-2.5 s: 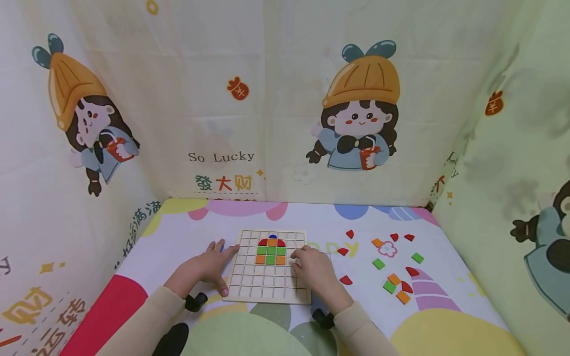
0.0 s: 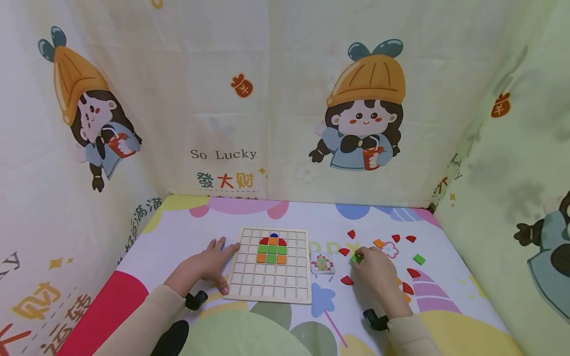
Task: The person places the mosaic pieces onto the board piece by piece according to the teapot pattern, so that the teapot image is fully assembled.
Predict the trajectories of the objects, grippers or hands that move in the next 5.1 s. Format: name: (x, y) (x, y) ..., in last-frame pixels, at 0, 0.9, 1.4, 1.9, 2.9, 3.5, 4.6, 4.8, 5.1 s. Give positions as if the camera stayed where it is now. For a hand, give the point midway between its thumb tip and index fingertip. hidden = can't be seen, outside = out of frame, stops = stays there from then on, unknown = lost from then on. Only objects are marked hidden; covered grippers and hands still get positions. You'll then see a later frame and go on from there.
green square tile: (355, 259) (309, 256) (276, 259) (263, 263) (260, 268) stops
right hand: (357, 265) (308, 260) (274, 264) (261, 268) (268, 262) (294, 247) (371, 245) (376, 249) (373, 253)

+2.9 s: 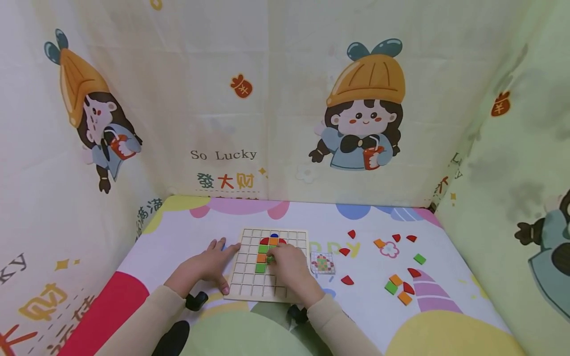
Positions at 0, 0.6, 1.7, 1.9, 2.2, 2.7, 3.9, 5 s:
orange square tile: (379, 243) (379, 243) (378, 244) (378, 244) (376, 247) (359, 248) (291, 257) (269, 268)
right hand: (268, 262) (294, 247) (371, 245) (376, 249) (374, 253) (357, 253) (286, 262) (267, 270)

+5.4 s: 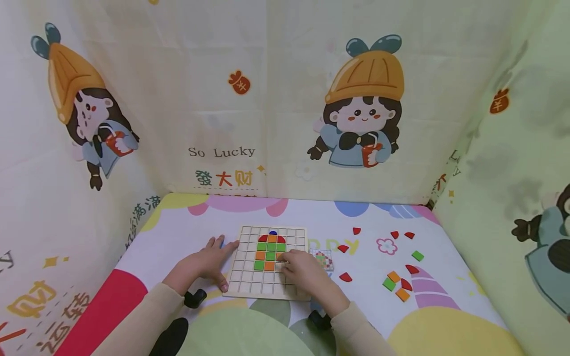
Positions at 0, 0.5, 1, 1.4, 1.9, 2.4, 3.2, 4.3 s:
green square tile: (389, 284) (389, 284) (389, 284) (389, 284) (389, 284) (369, 276) (339, 259) (280, 264)
right hand: (278, 268) (312, 273) (357, 282) (392, 289) (392, 296) (371, 283) (342, 266) (280, 269)

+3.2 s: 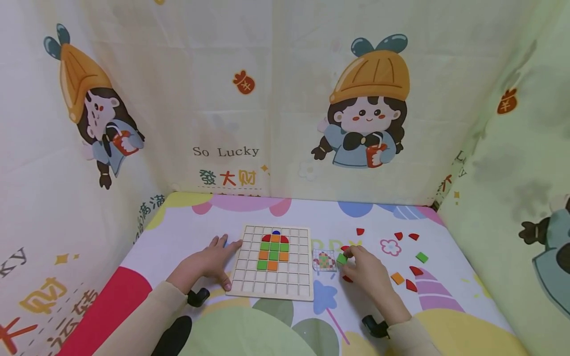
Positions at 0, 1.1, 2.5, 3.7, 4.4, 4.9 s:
green square tile: (342, 259) (283, 264) stops
orange square tile: (406, 295) (406, 295) (406, 295) (357, 273) (332, 262) (292, 264)
right hand: (346, 266) (283, 268) (309, 270) (362, 282) (334, 269) (292, 269)

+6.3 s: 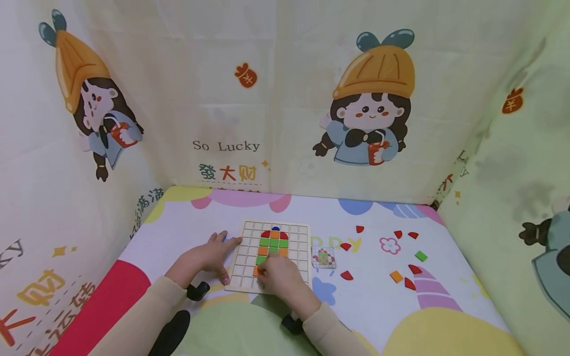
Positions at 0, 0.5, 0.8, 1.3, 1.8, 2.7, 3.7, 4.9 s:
green square tile: (420, 256) (420, 256) (420, 256) (420, 256) (420, 256) (420, 256) (413, 257) (324, 255)
right hand: (258, 278) (269, 271) (292, 265) (255, 283) (262, 293) (398, 270) (413, 262) (322, 262)

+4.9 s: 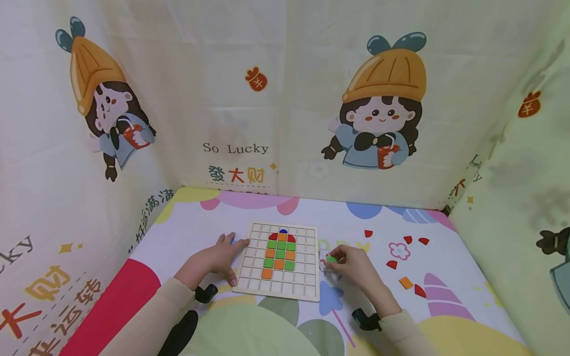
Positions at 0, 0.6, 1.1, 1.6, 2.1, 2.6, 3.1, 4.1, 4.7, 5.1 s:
green square tile: (331, 259) (288, 266) (277, 271) stops
orange square tile: (406, 283) (406, 283) (406, 283) (406, 283) (406, 283) (406, 283) (406, 283) (406, 282) (396, 281) (383, 278)
right hand: (329, 265) (286, 272) (273, 275) (272, 279) (277, 279) (291, 280) (326, 281) (409, 289) (399, 288) (388, 287)

